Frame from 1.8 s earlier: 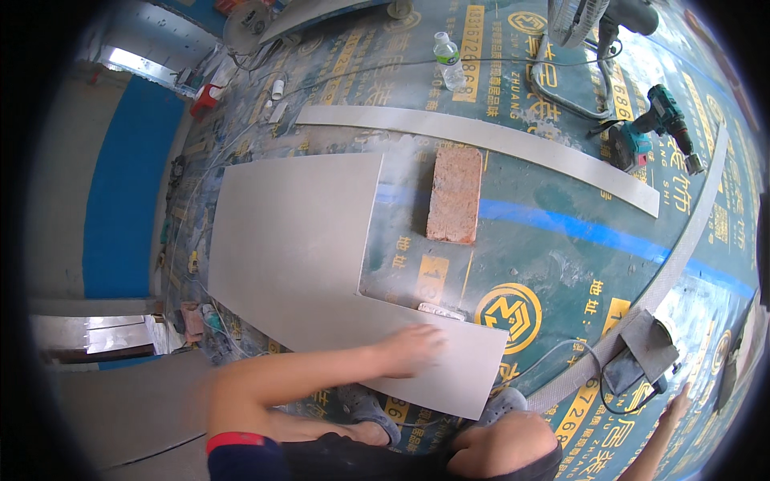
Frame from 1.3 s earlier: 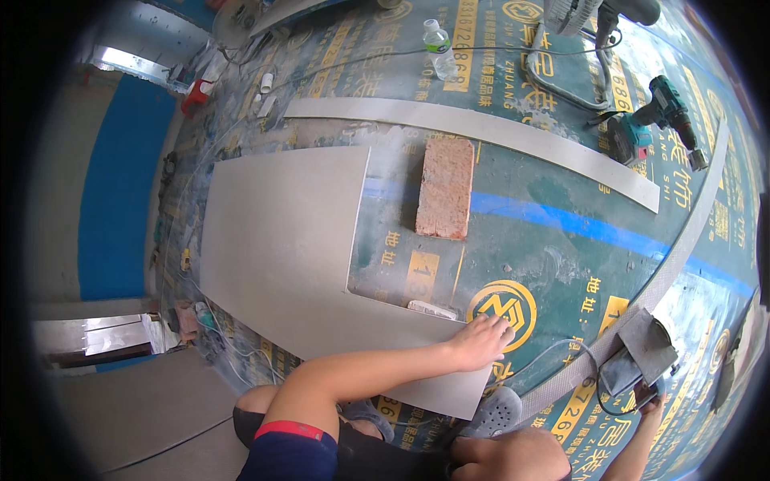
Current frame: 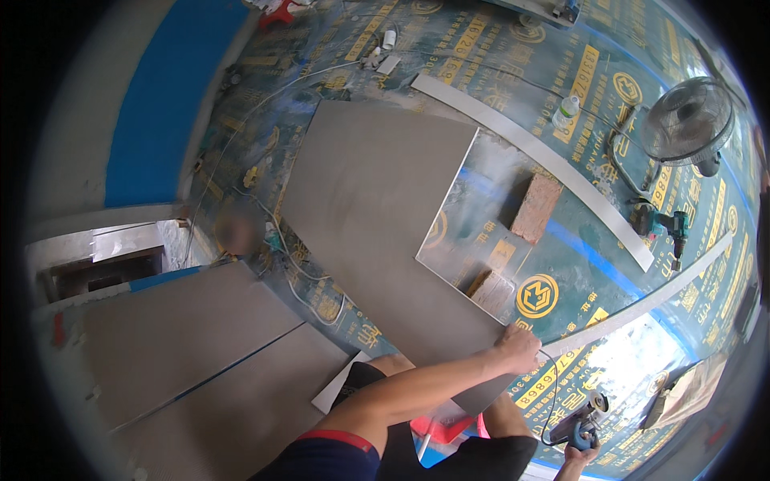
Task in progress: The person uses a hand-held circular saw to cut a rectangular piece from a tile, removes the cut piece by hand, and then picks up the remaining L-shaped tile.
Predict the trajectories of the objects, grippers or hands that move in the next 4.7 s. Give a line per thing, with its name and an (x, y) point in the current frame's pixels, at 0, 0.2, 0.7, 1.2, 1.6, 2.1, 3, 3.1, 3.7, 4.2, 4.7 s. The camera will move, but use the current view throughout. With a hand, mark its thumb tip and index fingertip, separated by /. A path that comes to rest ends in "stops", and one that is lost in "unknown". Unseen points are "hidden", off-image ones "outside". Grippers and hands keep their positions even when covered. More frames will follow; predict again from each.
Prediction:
L-shaped grey tile: (373, 222) (348, 220) (272, 203) (204, 158) (256, 152) (275, 148) (291, 154) (294, 158) (292, 150) stops
hand-held circular saw: (582, 422) (585, 435) (529, 386) (153, 68) (238, 44) (313, 30) (373, 48) stops
left hand: (533, 360)/(527, 357) (515, 380)/(506, 378) (492, 427)/(473, 417) outside/(436, 458) outside/(446, 458) outside/(453, 459) (449, 475)/(452, 467) (438, 468)/(454, 467) outside/(461, 468) outside/(462, 468) outside/(461, 470)
right hand: (598, 436)/(595, 432) (599, 438)/(594, 432) (642, 404)/(637, 402) (654, 242)/(618, 190) (493, 160)/(494, 141) (460, 104)/(466, 95) (451, 98)/(450, 89) (450, 96)/(449, 89) (451, 90)/(449, 85) (449, 88)/(445, 82) (450, 84)/(446, 79)

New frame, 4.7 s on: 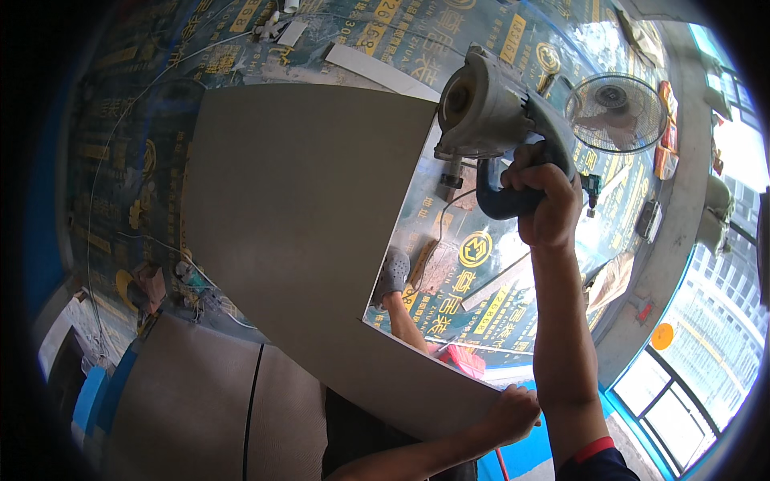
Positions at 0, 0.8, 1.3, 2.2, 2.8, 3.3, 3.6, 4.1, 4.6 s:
hand-held circular saw: (494, 123) (494, 122) (493, 122) (490, 127) (488, 127) (486, 131) (485, 133) (482, 137) (482, 141)
right hand: (534, 171)/(524, 157) (536, 170)/(524, 151) (536, 167)/(525, 141) (533, 171)/(523, 133) (534, 168)/(525, 156) (533, 174)/(526, 165) (531, 173)/(527, 166) (530, 178)/(527, 170) (529, 183)/(527, 176)

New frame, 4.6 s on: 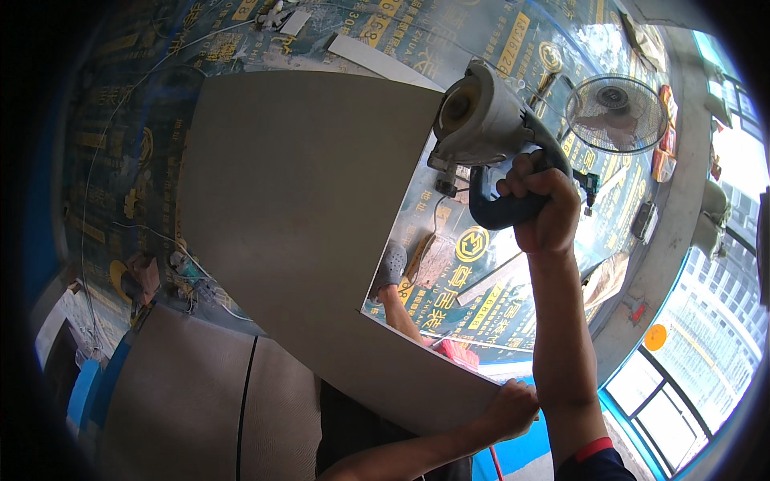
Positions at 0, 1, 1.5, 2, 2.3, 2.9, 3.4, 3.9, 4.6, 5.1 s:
hand-held circular saw: (488, 133) (485, 147) (482, 152) (479, 156) (478, 159) (473, 168) (471, 174) (469, 178) (465, 189) (462, 196)
right hand: (535, 177)/(532, 170) (531, 191)/(528, 180) (529, 197)/(524, 183) (530, 203)/(526, 193) (526, 206)/(524, 196) (523, 216)/(521, 209) (524, 223)/(519, 213) (522, 226)/(518, 217) (521, 240)/(517, 227) (518, 247)/(513, 229)

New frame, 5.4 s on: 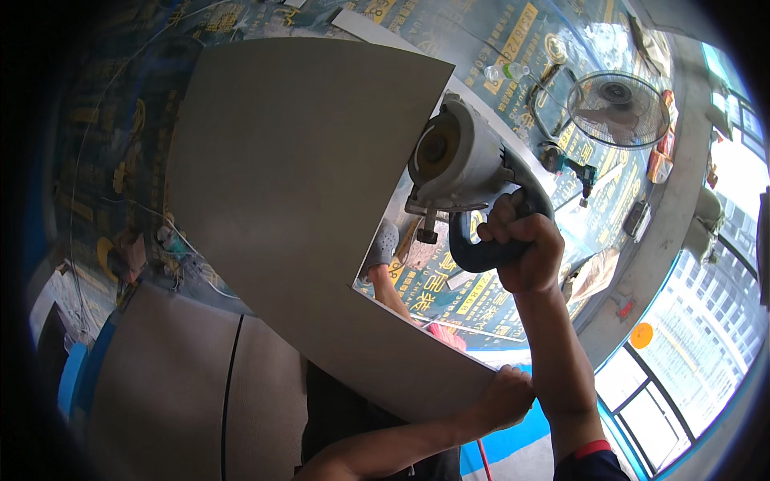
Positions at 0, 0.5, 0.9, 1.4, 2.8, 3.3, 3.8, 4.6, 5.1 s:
hand-held circular saw: (466, 170) (461, 176) (458, 178) (453, 186) (444, 204) (440, 210) (436, 216) (432, 227) (429, 231)
right hand: (519, 225)/(515, 207) (516, 235)/(511, 213) (513, 238)/(509, 219) (508, 250)/(506, 231) (501, 265)/(498, 246) (497, 272)/(492, 249) (494, 281)/(487, 255) (490, 292)/(484, 261) (488, 296)/(482, 268)

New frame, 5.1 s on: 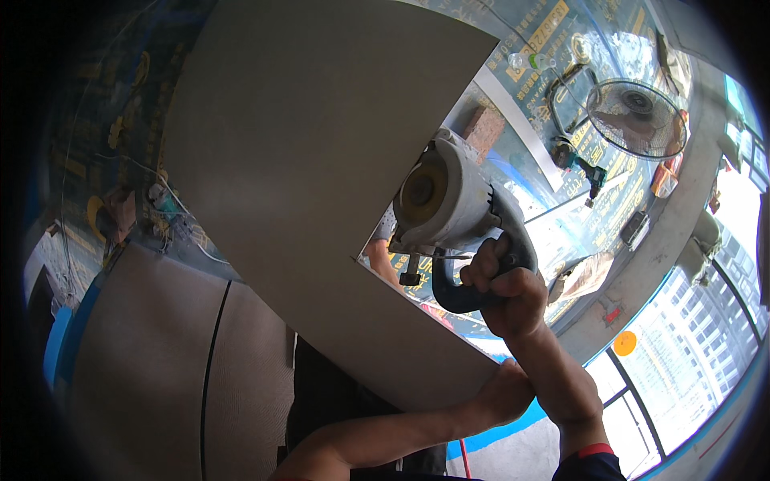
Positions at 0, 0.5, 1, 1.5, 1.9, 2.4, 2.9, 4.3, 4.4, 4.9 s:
L-shaped grey tile: (304, 172) (304, 173) (305, 173) (305, 174) (305, 175) (298, 173) (261, 182) hidden hidden hidden
hand-held circular saw: (449, 208) (444, 213) (440, 218) (436, 226) (434, 229) (500, 215) (539, 281) (614, 255) (642, 223) hidden
left hand: (524, 387)/(530, 387) (531, 383)/(537, 382) (531, 383)/(538, 380) (530, 385)/(534, 382) (532, 385)/(536, 382) (520, 405)/(516, 391) (515, 424)/(507, 421) unknown
right hand: (505, 284)/(500, 253) (499, 294)/(495, 264) (495, 302)/(491, 271) (490, 308)/(488, 276) (489, 309)/(484, 278) (551, 263)/(535, 218) (566, 297)/(567, 293) (642, 258)/(638, 249) (671, 235)/(663, 207) unknown

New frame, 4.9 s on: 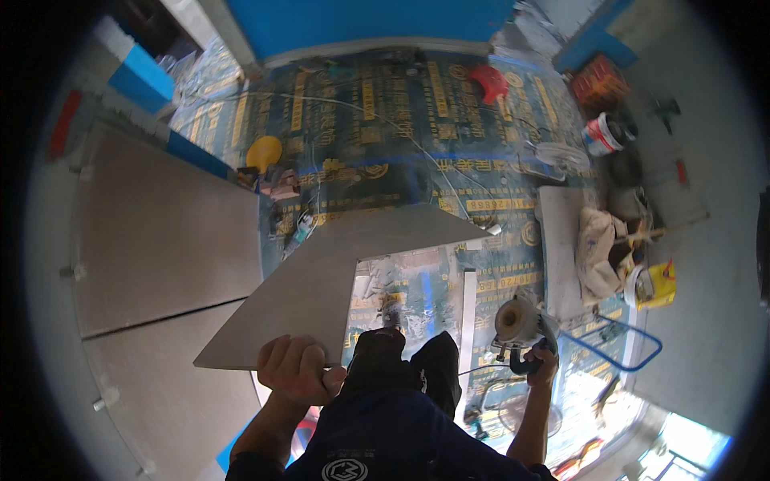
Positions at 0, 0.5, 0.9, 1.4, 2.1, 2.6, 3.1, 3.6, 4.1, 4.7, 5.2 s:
L-shaped grey tile: (325, 271) (317, 294) (317, 333) (335, 337) (341, 351) (334, 336) (354, 336) (364, 330) stops
hand-held circular saw: (522, 332) (484, 258) (487, 261) (530, 253) (543, 202) (455, 210) (428, 231) (424, 237) stops
left hand: (341, 367)/(314, 360) (317, 397)/(324, 392) (294, 389)/(280, 378) (294, 365)/(288, 354) (284, 356)/(276, 349) (265, 364)/(227, 377) (287, 384)/(251, 403) (282, 378)/(246, 400) (284, 373)/(248, 395) (290, 373)/(252, 397) (290, 372)/(252, 397)
right hand: (539, 350)/(541, 346) (517, 272)/(503, 251) (526, 271)/(505, 248) (563, 262)/(555, 254) (580, 199)/(570, 190) (489, 189)/(478, 187) (450, 204)/(439, 204) (443, 210)/(434, 210) (438, 213)/(432, 212) stops

